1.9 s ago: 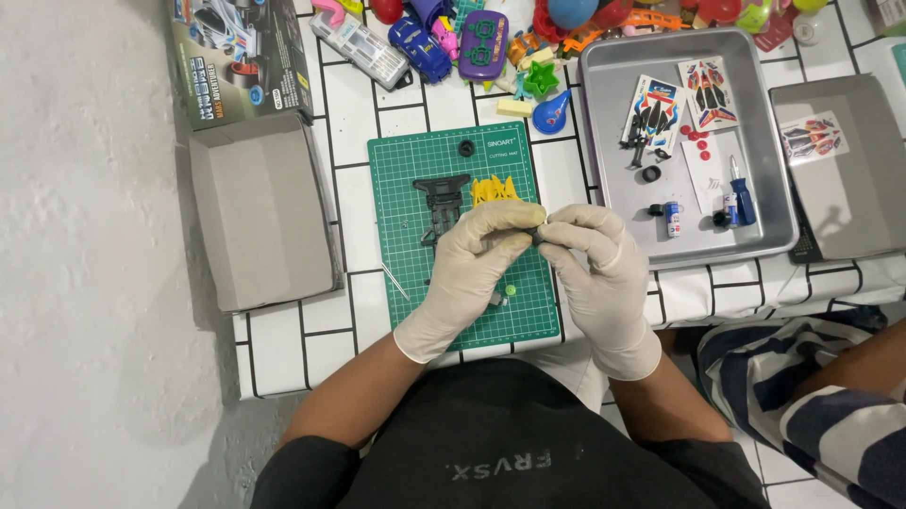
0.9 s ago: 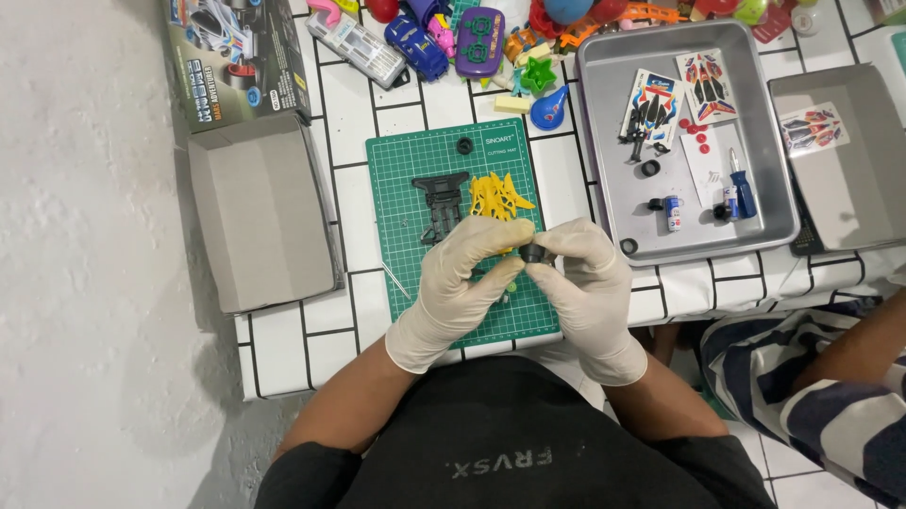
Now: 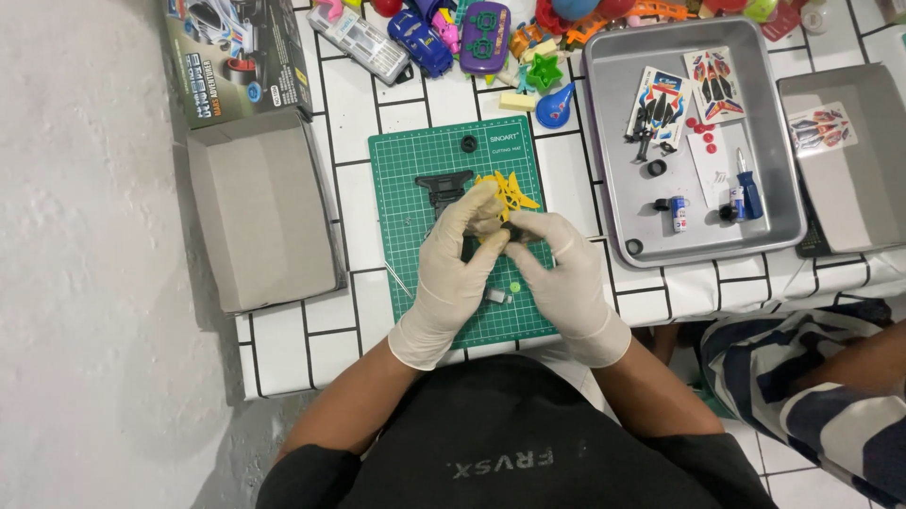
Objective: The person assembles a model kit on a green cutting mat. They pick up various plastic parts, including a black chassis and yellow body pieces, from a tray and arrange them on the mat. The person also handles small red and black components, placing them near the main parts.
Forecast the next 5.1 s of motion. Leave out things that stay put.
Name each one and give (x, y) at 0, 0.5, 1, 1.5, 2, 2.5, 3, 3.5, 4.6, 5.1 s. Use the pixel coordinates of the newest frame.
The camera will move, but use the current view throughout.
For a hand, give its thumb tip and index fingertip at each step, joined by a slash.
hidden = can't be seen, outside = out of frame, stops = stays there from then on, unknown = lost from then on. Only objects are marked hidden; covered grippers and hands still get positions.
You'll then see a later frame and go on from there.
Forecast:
black wheel with tire: (512, 232) (485, 150) stops
black rubber tire: (634, 246) (634, 246) (634, 246) (692, 218) (714, 212) (562, 211) (521, 214) (487, 216) (496, 235) (492, 231)
black wheel rim: (661, 204) (661, 204) (661, 204) (661, 204) (672, 189) (554, 206) (492, 202) (480, 212) (498, 232) (493, 232)
left hand: (500, 232)/(485, 184) (467, 210)/(441, 164) (614, 181)/(626, 163) (653, 177)/(655, 175) (663, 195)/(671, 189) (555, 208)/(554, 187) (492, 210)/(487, 186) (486, 223)/(473, 192) (496, 251)/(486, 212) (489, 241)/(482, 213)
right hand: (505, 244)/(511, 212) (497, 159)/(500, 131) (647, 230)/(638, 224) (679, 230)/(685, 215) (705, 218)/(716, 200) (552, 220)/(566, 201) (518, 210)/(524, 198) (488, 232)/(492, 199) (495, 251)/(502, 209) (487, 244)/(493, 217)

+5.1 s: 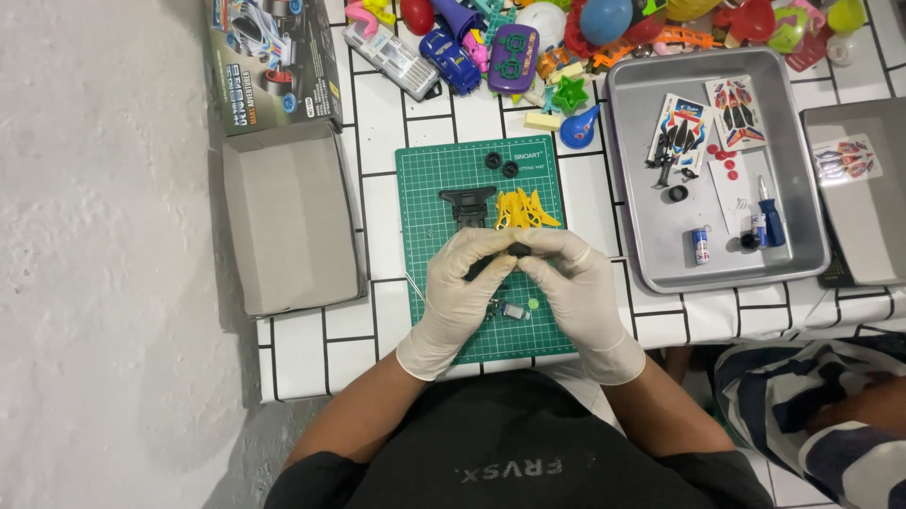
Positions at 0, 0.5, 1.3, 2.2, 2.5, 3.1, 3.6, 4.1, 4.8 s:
black rubber tire: (520, 250) (547, 186) (526, 169) stops
black wheel rim: (520, 250) (547, 186) (526, 169) stops
black rubber tire: (678, 194) (678, 194) (683, 203) (636, 229) (612, 239) (531, 258) (520, 261) (516, 262) (511, 277)
black wheel rim: (749, 240) (749, 240) hidden (728, 226) (625, 242) (555, 260) (534, 267) (520, 261) (511, 277)
left hand: (515, 259)/(510, 231) (472, 233)/(476, 189) (659, 220)/(663, 199) (651, 234)/(654, 222) (612, 223)/(619, 215) (531, 263)/(527, 240) (524, 271)/(518, 245) (518, 273)/(511, 245) (529, 293)/(508, 279)
right hand: (512, 262)/(519, 236) (548, 195)/(545, 170) (674, 209)/(676, 199) (724, 236)/(719, 224) (602, 243)/(613, 228) (549, 269)/(551, 246) (536, 267)/(539, 251) (523, 276)/(523, 247) (513, 297)/(505, 255)

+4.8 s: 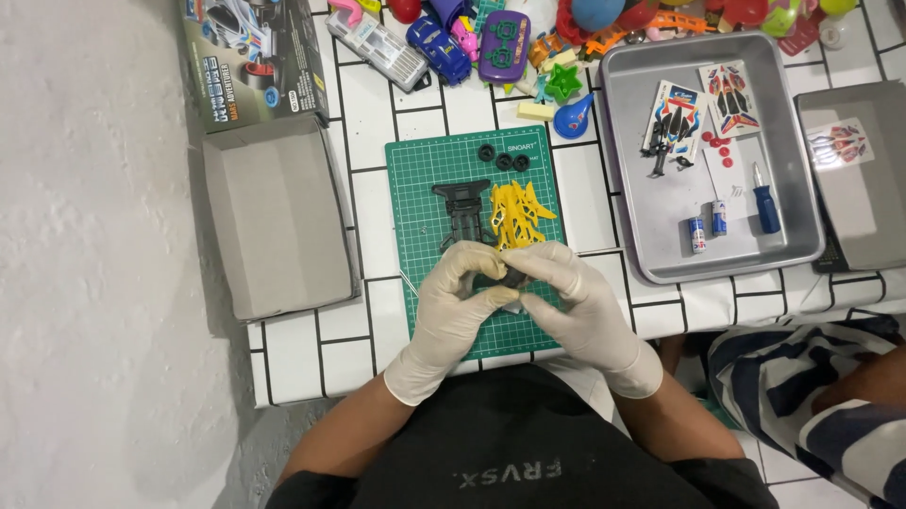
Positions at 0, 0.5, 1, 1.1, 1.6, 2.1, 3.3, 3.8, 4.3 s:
black rubber tire: (511, 277) (513, 304) (510, 301) (508, 301) (506, 298) (495, 283) (504, 150) stops
black wheel rim: (511, 277) (513, 304) (510, 301) (508, 301) (506, 298) (495, 283) (504, 150) stops
left hand: (529, 293)/(507, 278) (518, 312)/(506, 275) (515, 299)/(506, 278) (513, 298)/(506, 281) (506, 295)/(497, 271) (491, 280)/(483, 256) (414, 319)/(473, 220) (476, 326)/(501, 266) (555, 353)/(548, 344)
right hand: (513, 296)/(504, 254) (508, 318)/(505, 285) (509, 307)/(509, 283) (509, 307)/(509, 285) (505, 302)/(516, 271) (489, 301)/(487, 264) (457, 288)/(465, 287) (493, 311)/(488, 289) (552, 326)/(543, 253)

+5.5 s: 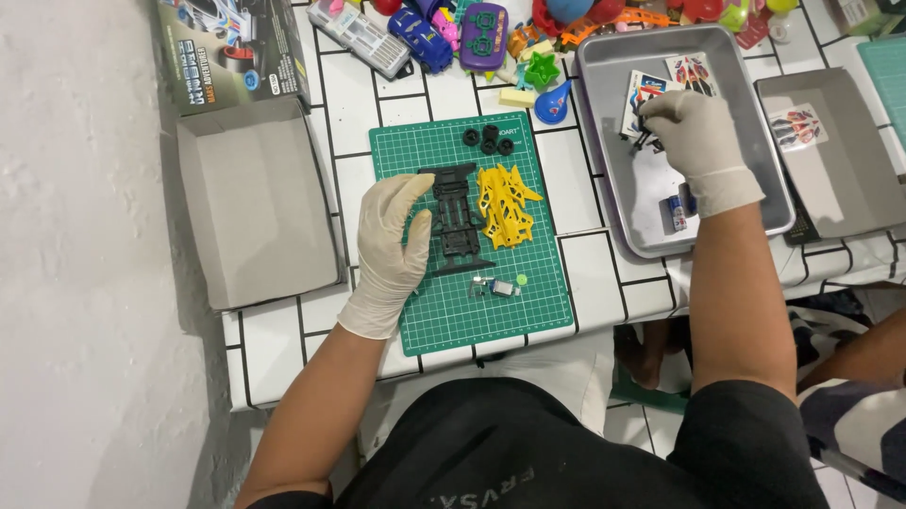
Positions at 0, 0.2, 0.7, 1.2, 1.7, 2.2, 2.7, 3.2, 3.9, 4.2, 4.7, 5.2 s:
black T-shaped plastic bracket: (641, 136) (609, 134) (437, 148) (418, 153) stops
small black plastic clip: (659, 145) (659, 145) (659, 145) (659, 145) (659, 145) (659, 145) (659, 145) (664, 144) (455, 159) (458, 200) (415, 238) (408, 232)
left hand: (423, 210)/(425, 180) (411, 200)/(414, 172) (395, 199)/(394, 172) (395, 198)/(394, 172) (398, 197)/(402, 174) (403, 200)/(407, 177) (405, 200)/(409, 178) (401, 200)/(405, 178) (395, 202)/(394, 162) (394, 203)/(393, 163) (364, 242)/(364, 178) (373, 237)/(376, 177)
right hand: (654, 120)/(640, 113) (616, 129)/(608, 112) (456, 140)/(449, 141) (426, 130)/(408, 128) (642, 73)/(635, 84) (627, 142)/(625, 149) (686, 143)/(670, 137) (678, 148)/(666, 142) (473, 163)/(460, 157) (472, 207)/(461, 204) (427, 228)/(419, 231) (441, 207)/(433, 200)

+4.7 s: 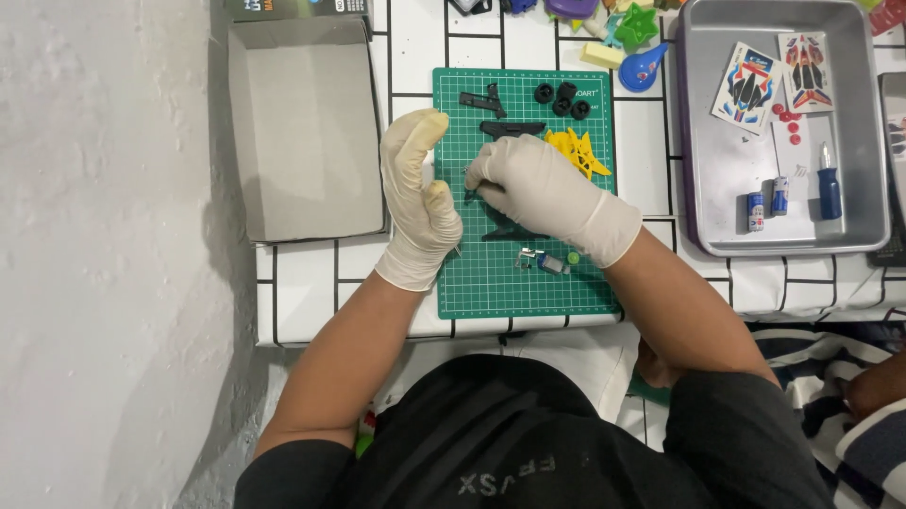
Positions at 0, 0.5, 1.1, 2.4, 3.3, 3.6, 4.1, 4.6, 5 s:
bunch of small red rollers: (788, 122) (788, 122) (788, 122) (783, 113) hidden hidden (590, 109) (505, 137) (458, 152)
left hand: (434, 192)/(442, 119) (445, 187)/(456, 119) (463, 168)/(439, 101) (457, 164)/(445, 103) (452, 171)/(448, 112) (424, 170)/(416, 119) (411, 177)/(407, 128) (421, 186)/(417, 129) (421, 178)/(417, 128)
right hand: (487, 187)/(478, 189) (511, 166)/(504, 157) (816, 142)/(807, 134) (781, 125)/(783, 120) (774, 122)/(772, 118) (794, 114)/(794, 107) (593, 113)/(586, 107) (451, 150)/(443, 149) (467, 145)/(455, 147)

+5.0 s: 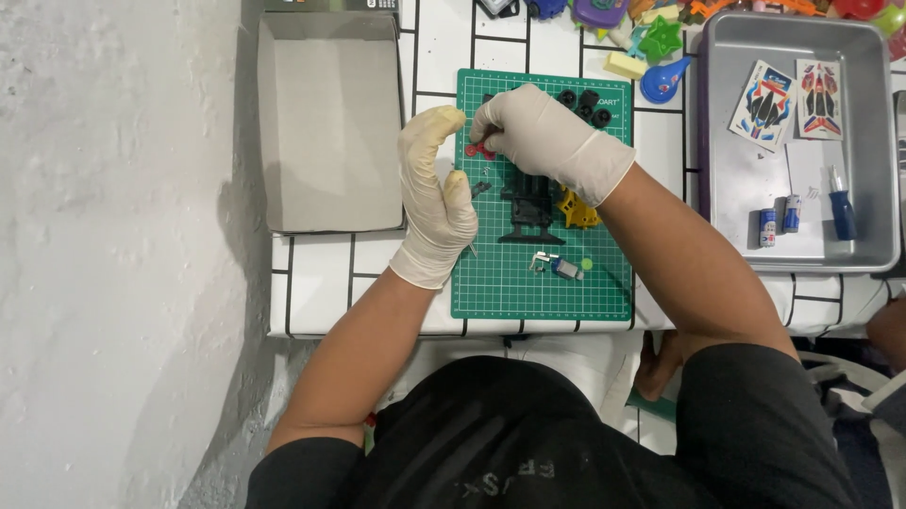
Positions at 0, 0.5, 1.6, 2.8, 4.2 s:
left hand: (453, 171)/(451, 122) (460, 169)/(460, 120) (503, 154)/(499, 126) (543, 226)/(488, 112) (592, 245)/(597, 202)
right hand: (488, 143)/(476, 145) (515, 121)/(490, 117) (646, 137)/(625, 120) (668, 124)/(699, 70) (627, 159)/(624, 157)

